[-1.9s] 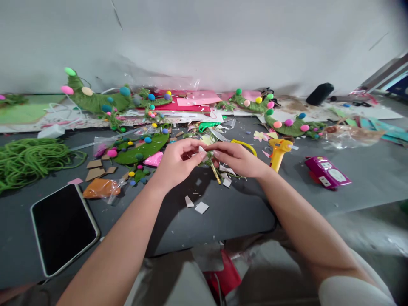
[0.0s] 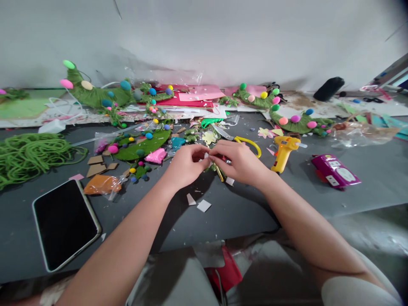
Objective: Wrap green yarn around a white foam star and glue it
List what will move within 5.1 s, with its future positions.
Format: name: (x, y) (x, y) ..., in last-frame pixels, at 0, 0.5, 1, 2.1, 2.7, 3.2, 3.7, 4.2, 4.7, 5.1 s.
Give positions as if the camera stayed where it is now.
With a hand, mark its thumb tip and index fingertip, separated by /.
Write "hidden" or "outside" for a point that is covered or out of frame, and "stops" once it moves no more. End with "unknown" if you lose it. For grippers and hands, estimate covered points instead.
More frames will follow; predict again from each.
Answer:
white foam star wrapped in green yarn: (207, 157) (206, 156) (207, 150) (213, 160) (209, 154) (208, 150) (208, 149) (215, 163) (210, 157) (207, 149)
left hand: (213, 161)/(217, 155) (210, 149)/(209, 148) (210, 146)/(206, 140) (215, 159)/(216, 153) (215, 153)/(214, 148) (212, 148)/(211, 142) (210, 147)/(210, 139) (220, 166)/(221, 154) (215, 158)/(214, 155) (213, 148)/(210, 142)
right hand: (215, 158)/(210, 161) (214, 157)/(207, 159) (219, 152)/(213, 156) (219, 158)/(214, 161) (219, 156)/(211, 156) (221, 156)/(211, 152) (224, 151)/(216, 152) (220, 158)/(218, 161) (214, 158)/(214, 161) (223, 154)/(216, 158)

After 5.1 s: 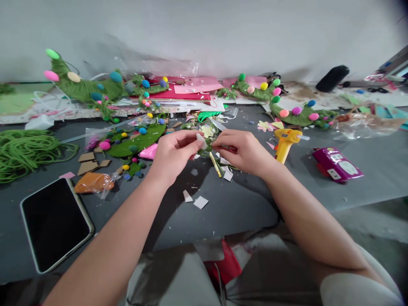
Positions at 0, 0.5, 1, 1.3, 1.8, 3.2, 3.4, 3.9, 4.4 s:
white foam star wrapped in green yarn: (203, 144) (209, 157) (201, 145) (203, 146) (209, 156) (203, 144) (202, 142) (206, 146) (206, 150)
left hand: (209, 143)/(206, 136) (211, 155)/(215, 150) (204, 143)/(203, 138) (207, 142)/(205, 137) (211, 156)/(216, 151) (207, 141)/(205, 135) (207, 139)/(204, 135) (209, 140)/(206, 136) (212, 145)/(213, 144)
right hand: (219, 149)/(212, 153) (215, 153)/(213, 154) (216, 151)/(211, 155) (215, 150)/(211, 153) (216, 154)/(213, 158) (205, 149)/(206, 143) (204, 148)/(209, 148) (209, 153)/(210, 150) (209, 149)/(211, 151)

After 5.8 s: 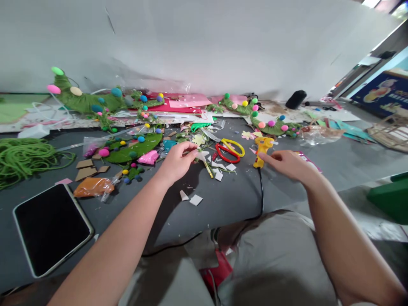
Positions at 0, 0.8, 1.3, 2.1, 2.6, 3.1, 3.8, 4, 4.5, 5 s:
white foam star wrapped in green yarn: (201, 156) (209, 157) (213, 160) (214, 161) (211, 160) (211, 157) (215, 163) stops
yellow hot glue gun: (263, 148) (253, 160) (249, 160) (248, 159) (269, 146) stops
left hand: (200, 152)/(200, 149) (209, 153)/(207, 153) (212, 155)/(212, 154) (212, 155)/(212, 155) (209, 155)/(209, 155) (209, 153)/(208, 152) (218, 161)/(218, 161) (218, 162)/(219, 161) (219, 162)/(219, 163) (222, 162)/(220, 163)
right hand: (256, 158)/(273, 170) (237, 165)/(241, 172) (233, 167)/(238, 172) (233, 166)/(237, 169) (256, 148)/(261, 151) unknown

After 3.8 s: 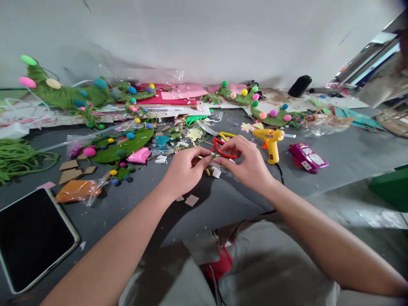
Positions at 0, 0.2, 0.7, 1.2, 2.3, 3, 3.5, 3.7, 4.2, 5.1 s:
right hand: (214, 160)/(222, 153) (215, 158)/(222, 153) (218, 160)/(221, 153) (217, 164)/(211, 155) (212, 173)/(208, 154) (208, 173)/(205, 155) (225, 148)/(214, 152) (225, 147)/(215, 149) (210, 170)/(207, 154) (225, 142)/(237, 159)

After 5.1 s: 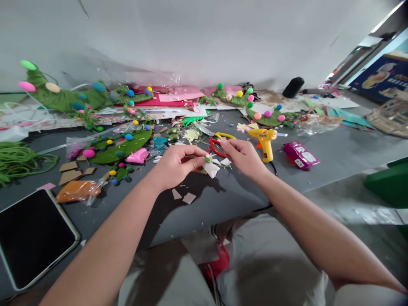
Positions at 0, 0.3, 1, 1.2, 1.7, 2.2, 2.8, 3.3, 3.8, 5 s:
white foam star wrapped in green yarn: (209, 165) (208, 166) (206, 163) (209, 165) (201, 151) (191, 147) (199, 168) (199, 177) (196, 179) (191, 172)
left hand: (211, 160)/(211, 160) (208, 160)/(207, 158) (210, 157)/(204, 152) (211, 157)/(205, 154) (202, 147)/(201, 144) (192, 145)/(193, 133) (208, 172)/(207, 164) (65, 161)/(53, 153) (48, 172)/(48, 166) (163, 188)/(161, 163)
right hand: (219, 142)/(232, 157) (223, 142)/(232, 149) (205, 156)/(205, 160) (214, 152)/(214, 160) (213, 156)/(206, 140) (213, 152)/(212, 154) (204, 166)/(205, 170) (203, 172)/(203, 174) (202, 173)/(200, 175) (172, 173)/(169, 176)

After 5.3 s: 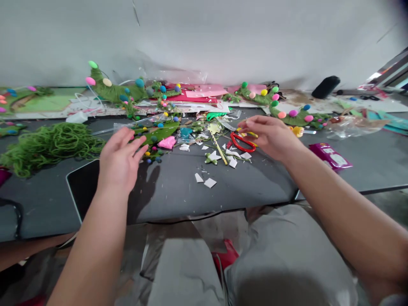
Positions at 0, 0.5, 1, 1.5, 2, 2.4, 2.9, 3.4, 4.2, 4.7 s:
white foam star wrapped in green yarn: (213, 157) (213, 157) (212, 156) (221, 149) (225, 148) (229, 149) (230, 149) (232, 148) (228, 143) (227, 142)
left hand: (146, 143)/(132, 131) (151, 135)/(146, 125) (214, 160)/(210, 153) (225, 151)/(220, 154) (230, 151)/(230, 149) (231, 153)/(233, 150) (236, 153)/(235, 148) (238, 152)/(234, 151) (236, 142)/(232, 142) (235, 141)/(229, 142)
right hand: (246, 122)/(245, 125) (284, 100)/(276, 105) (241, 146)/(249, 152) (233, 153)/(232, 152) (235, 152)/(236, 151) (233, 153)/(233, 155) (236, 148)/(236, 152) (236, 149)/(236, 150) (235, 151)/(231, 154) (237, 153)/(230, 153)

